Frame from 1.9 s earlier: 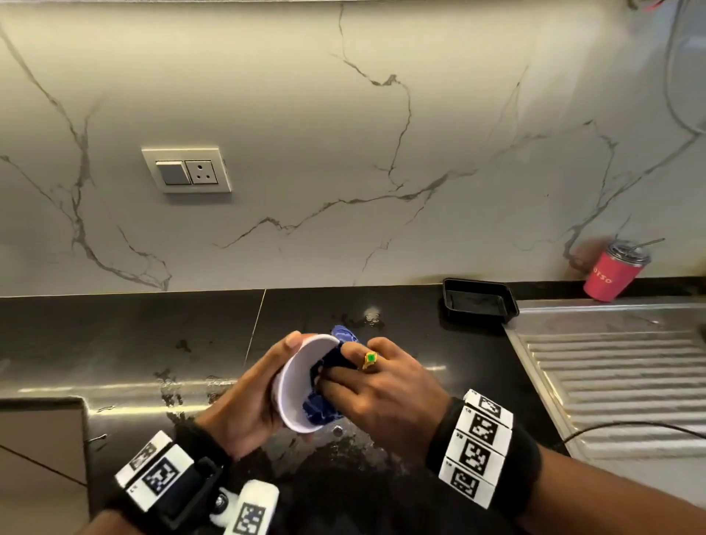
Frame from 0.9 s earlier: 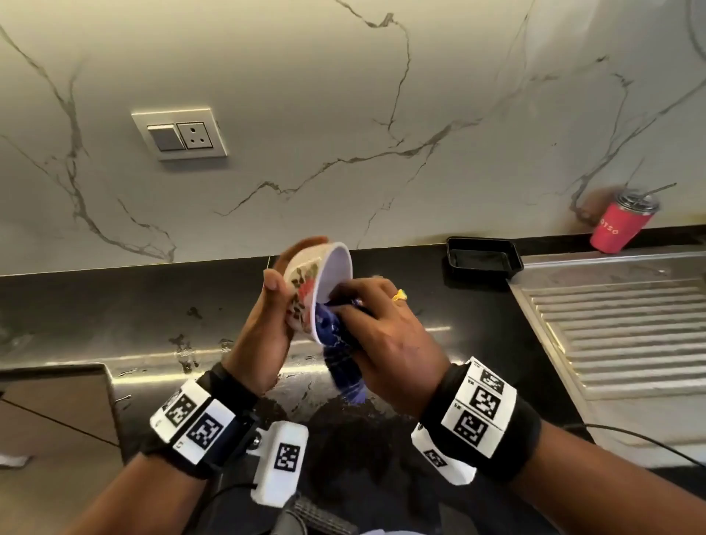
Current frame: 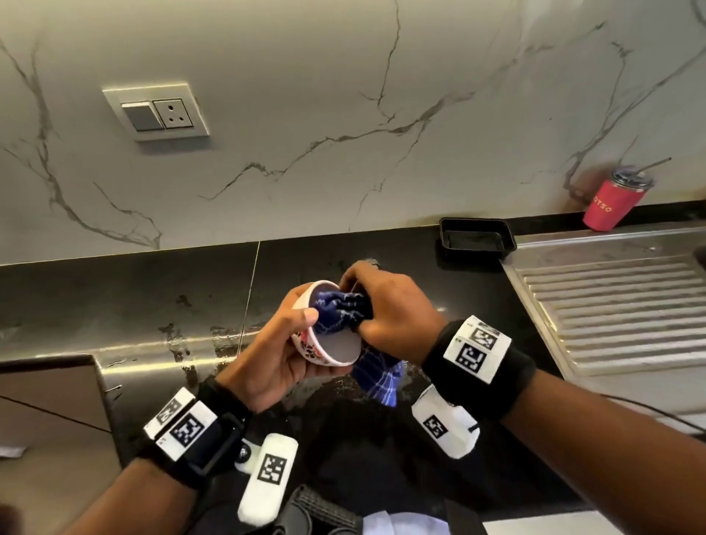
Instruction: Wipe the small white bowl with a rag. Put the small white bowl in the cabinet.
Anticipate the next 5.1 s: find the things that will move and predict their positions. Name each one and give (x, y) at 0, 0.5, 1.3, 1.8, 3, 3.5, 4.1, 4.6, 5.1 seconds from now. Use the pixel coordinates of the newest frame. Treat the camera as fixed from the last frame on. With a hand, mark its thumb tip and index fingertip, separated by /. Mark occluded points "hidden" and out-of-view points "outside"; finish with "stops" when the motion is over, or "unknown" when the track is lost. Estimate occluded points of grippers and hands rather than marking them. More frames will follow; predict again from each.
small white floral bowl: (325, 325) (314, 304) (299, 271) (307, 272) (343, 272) (371, 280) (396, 273) (385, 241) (420, 142)
blue checkered rag: (364, 347) (347, 355) (327, 370) (320, 269) (359, 342) (429, 295) (474, 216) (478, 239) (477, 234)
left hand: (320, 320)/(334, 292) (297, 274)/(321, 268) (288, 244)/(304, 235) (284, 235)/(313, 234) (339, 241)/(347, 243) (372, 251)/(370, 254) (388, 241)/(385, 257) (386, 226)/(375, 221) (454, 164)/(421, 43)
right hand: (358, 321)/(345, 298) (318, 327)/(311, 293) (313, 301)/(293, 276) (336, 290)/(306, 268) (366, 302)/(349, 285) (449, 262)/(429, 249) (480, 211)/(478, 190) (476, 214)/(480, 200) (403, 209)/(401, 90)

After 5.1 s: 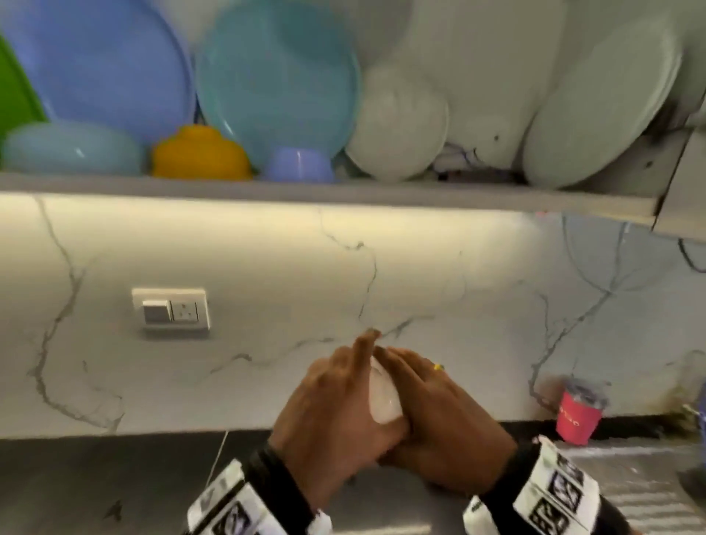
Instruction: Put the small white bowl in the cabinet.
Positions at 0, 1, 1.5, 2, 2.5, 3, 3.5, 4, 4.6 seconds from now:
small white floral bowl: (383, 394) (374, 157) (384, 159) (395, 162) (395, 162) (395, 162) hidden hidden hidden
brown cabinet door with WS-15 label: hidden hidden hidden hidden hidden hidden outside outside (194, 188)
plain brown cabinet door: (686, 188) (686, 188) (686, 188) (686, 188) (686, 188) outside outside outside (537, 217)
left hand: (410, 420)/(383, 322) (188, 355)/(194, 290) unknown
right hand: (368, 456)/(370, 347) (354, 164)/(388, 169) unknown

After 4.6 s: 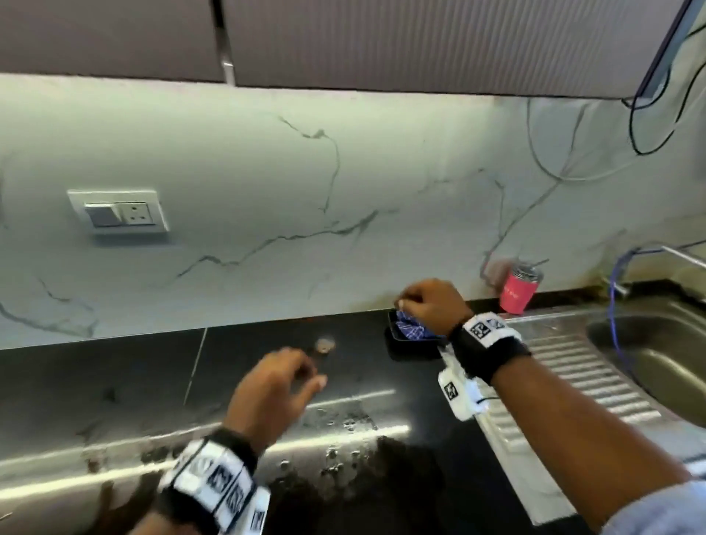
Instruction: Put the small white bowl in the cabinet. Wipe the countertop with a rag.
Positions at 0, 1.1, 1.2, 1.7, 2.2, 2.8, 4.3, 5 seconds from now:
blue checkered rag: (413, 324) (393, 308) (368, 340) (281, 429) (246, 425) (265, 457) outside outside
left hand: (324, 381)/(312, 382) (340, 372)/(329, 346) (337, 354)/(317, 317) (223, 397)/(246, 381) (128, 482)/(157, 430) (151, 499)/(148, 470) outside outside
right hand: (397, 303)/(398, 307) (403, 281)/(407, 278) (378, 305)/(378, 301) (254, 437)/(271, 407) (194, 424)/(187, 406) (215, 477)/(210, 428) outside outside

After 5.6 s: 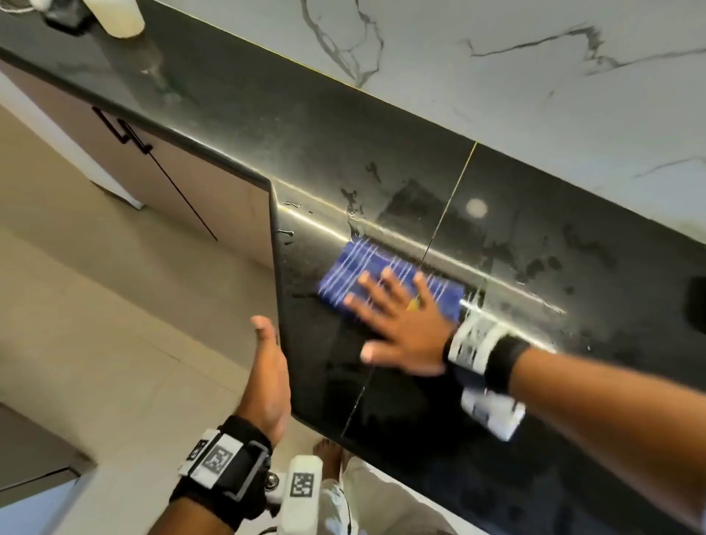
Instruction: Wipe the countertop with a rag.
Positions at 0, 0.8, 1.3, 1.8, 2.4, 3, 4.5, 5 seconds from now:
blue checkered rag: (381, 285) (314, 289) (342, 165) (378, 113) (426, 130) (463, 146) (485, 284) (526, 211)
left hand: (261, 319)/(300, 314) (262, 319)/(299, 307) (263, 238)/(259, 254) (331, 253)/(278, 244) (353, 291)/(297, 242) (366, 332)/(333, 254) (410, 282)/(409, 215) (407, 285)/(417, 217)
right hand: (363, 351)/(352, 299) (309, 350)/(280, 318) (313, 209)/(313, 180) (356, 145)/(359, 122) (404, 158)/(403, 136) (439, 168)/(437, 149) (467, 330)/(448, 291) (495, 249)/(488, 217)

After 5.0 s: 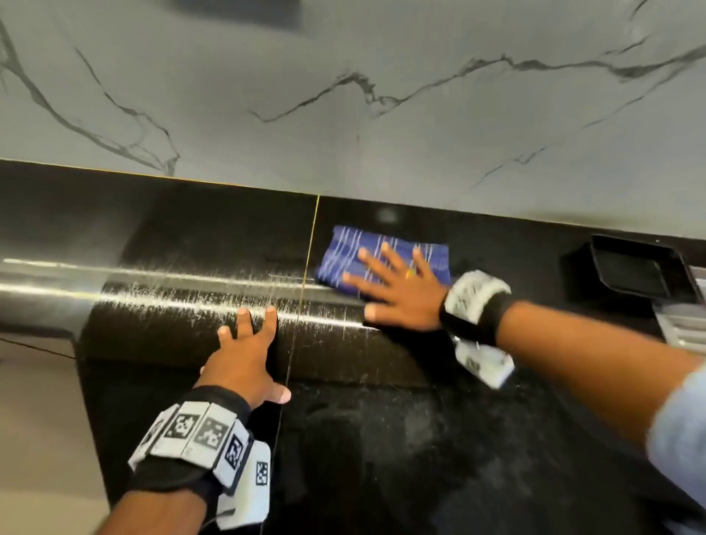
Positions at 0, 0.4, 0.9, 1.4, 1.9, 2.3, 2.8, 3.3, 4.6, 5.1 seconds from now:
blue checkered rag: (381, 261) (408, 228) (432, 308) (424, 516) outside (465, 440) (511, 407) (501, 326) (551, 415) outside
left hand: (283, 395)/(272, 307) (304, 394)/(272, 306) (303, 392)/(272, 302) (298, 393)/(271, 304) (301, 389)/(269, 300) (349, 365)/(330, 342) (427, 387)/(409, 344) (401, 314)/(409, 292) (434, 334)/(409, 291) (435, 332)/(410, 291)
right hand: (364, 316)/(348, 278) (394, 262)/(380, 234) (421, 349)/(397, 311) outside outside (426, 508)/(418, 437) (482, 457)/(467, 402) (477, 362)/(459, 322) (540, 477)/(509, 420) outside

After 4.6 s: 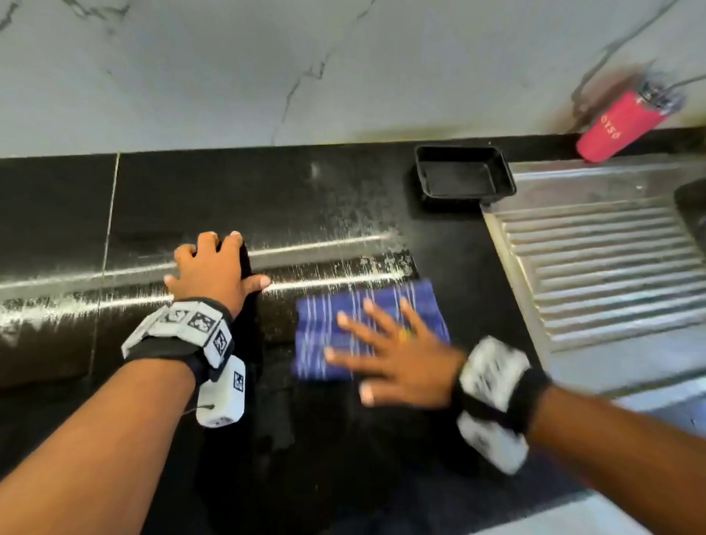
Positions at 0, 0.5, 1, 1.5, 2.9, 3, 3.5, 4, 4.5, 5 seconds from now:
blue checkered rag: (368, 329) (372, 479) (434, 410) (517, 411) (435, 391) (429, 411) (446, 464) (503, 438) (515, 431) (309, 518)
left hand: (265, 278)/(234, 240) (263, 276)/(233, 240) (363, 334)/(337, 284) (368, 336)/(330, 257) (371, 330)/(324, 244) (372, 331)/(325, 245) (325, 382)/(313, 291) (198, 496)/(176, 376) (193, 516)/(157, 385) (157, 505)/(144, 393)
right hand: (358, 387)/(331, 343) outside/(325, 503) (377, 465)/(381, 401) (463, 448)/(467, 394) (415, 461)/(392, 407) (422, 469)/(402, 414) (417, 521)/(412, 449) (443, 460)/(468, 413) (481, 450)/(493, 407) outside/(286, 507)

